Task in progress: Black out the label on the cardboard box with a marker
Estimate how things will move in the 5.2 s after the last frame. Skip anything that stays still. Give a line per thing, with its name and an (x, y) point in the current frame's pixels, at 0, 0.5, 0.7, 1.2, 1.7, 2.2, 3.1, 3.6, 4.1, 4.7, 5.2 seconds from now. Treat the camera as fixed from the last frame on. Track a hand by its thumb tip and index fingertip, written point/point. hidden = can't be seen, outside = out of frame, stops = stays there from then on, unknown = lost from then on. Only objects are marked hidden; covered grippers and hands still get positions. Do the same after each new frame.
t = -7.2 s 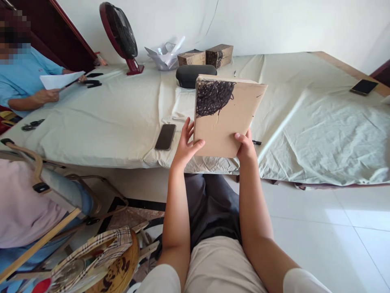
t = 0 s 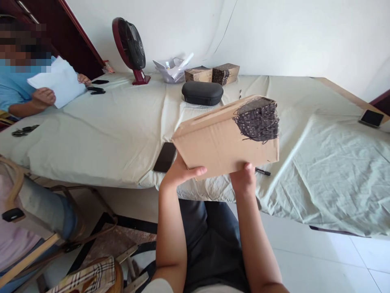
cardboard box with black scribbled corner: (229, 136) (228, 155) (226, 158) (227, 160) (217, 158) (215, 154) (214, 152) (214, 153) (214, 151) stops
black marker pen: (263, 172) (263, 172) (263, 172) (263, 172) hidden hidden (299, 169) (255, 161) (253, 163) (243, 175) (240, 177)
left hand: (204, 171)/(195, 144) (217, 192)/(201, 148) (215, 178)/(202, 169) (222, 183)/(208, 171) (202, 166)/(199, 146) (203, 161)/(195, 140) (193, 155)/(196, 138) (195, 154)/(197, 141) stops
right hand: (245, 160)/(239, 143) (234, 181)/(242, 157) (235, 181)/(240, 157) (235, 177)/(238, 160) (242, 164)/(242, 161) (242, 165)/(245, 155) (275, 165)/(285, 165) (234, 146)/(232, 144) (231, 146)/(229, 149) (224, 160)/(223, 161) (220, 161)/(219, 163)

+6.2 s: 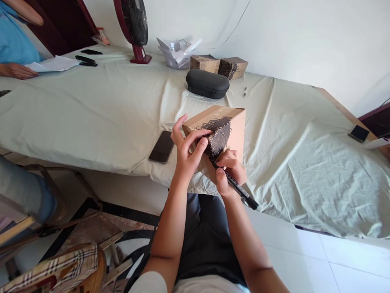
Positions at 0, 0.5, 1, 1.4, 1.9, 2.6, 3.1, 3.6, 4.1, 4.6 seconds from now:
cardboard box with black scribbled corner: (218, 141) (218, 138) (220, 136) (225, 134) (234, 133) (235, 134) (238, 134) (244, 136) stops
black marker pen: (236, 186) (245, 187) (248, 187) (252, 184) (260, 184) (267, 189) (280, 192) (312, 162) (309, 137) (305, 128)
left hand: (207, 139)/(209, 134) (216, 138)/(213, 133) (220, 138)/(217, 133) (224, 139)/(213, 129) (236, 143)/(223, 134) (238, 152)/(241, 141) (243, 154)/(247, 143) (248, 159)/(253, 151) (252, 160)/(251, 159) (250, 158)/(251, 159)
right hand: (219, 167)/(217, 169) (236, 171)/(234, 170) (241, 173)/(239, 171) (243, 171)/(241, 168) (254, 169)/(250, 168) (255, 167)/(257, 167) (265, 165)/(265, 169) (274, 149)/(277, 156) (271, 132)/(276, 139) (274, 116)/(281, 130)

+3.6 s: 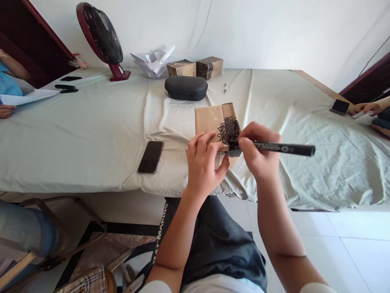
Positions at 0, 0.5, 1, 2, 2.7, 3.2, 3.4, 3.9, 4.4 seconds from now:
cardboard box with black scribbled corner: (216, 133) (217, 131) (218, 131) (219, 131) (217, 133) (205, 137) (195, 138) (191, 142) (192, 138)
black marker pen: (273, 147) (268, 124) (264, 116) (267, 121) (272, 133) (242, 135) (241, 134) (234, 139) (240, 154)
left hand: (223, 154)/(224, 146) (227, 155)/(225, 154) (225, 153)/(225, 154) (224, 155)/(226, 155) (238, 158)/(214, 151) (207, 147)/(190, 135) (192, 138)/(179, 126) (175, 156)/(178, 146) (200, 203)/(203, 208)
right hand: (241, 141)/(243, 147) (236, 125)/(241, 131) (237, 110)/(245, 122) (242, 111)/(247, 124) (261, 117)/(257, 116) (232, 130)/(231, 128) (230, 131)/(231, 128) (232, 137)/(237, 134) (240, 157)/(236, 151)

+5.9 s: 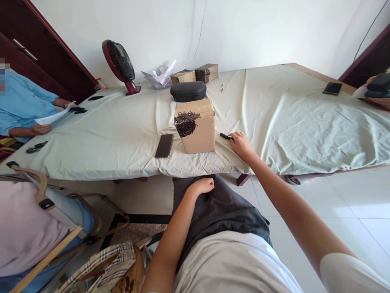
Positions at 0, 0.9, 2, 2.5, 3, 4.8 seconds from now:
black marker pen: (231, 138) (243, 140) stops
small black marker cap: (223, 135) (229, 138) (221, 141) stops
left hand: (217, 188)/(213, 188) (217, 188)/(213, 188) (219, 207)/(215, 215) (223, 209)/(216, 211) (222, 206)/(215, 211) unknown
right hand: (232, 140)/(227, 137) (225, 137)/(225, 142) (217, 143)/(219, 146) stops

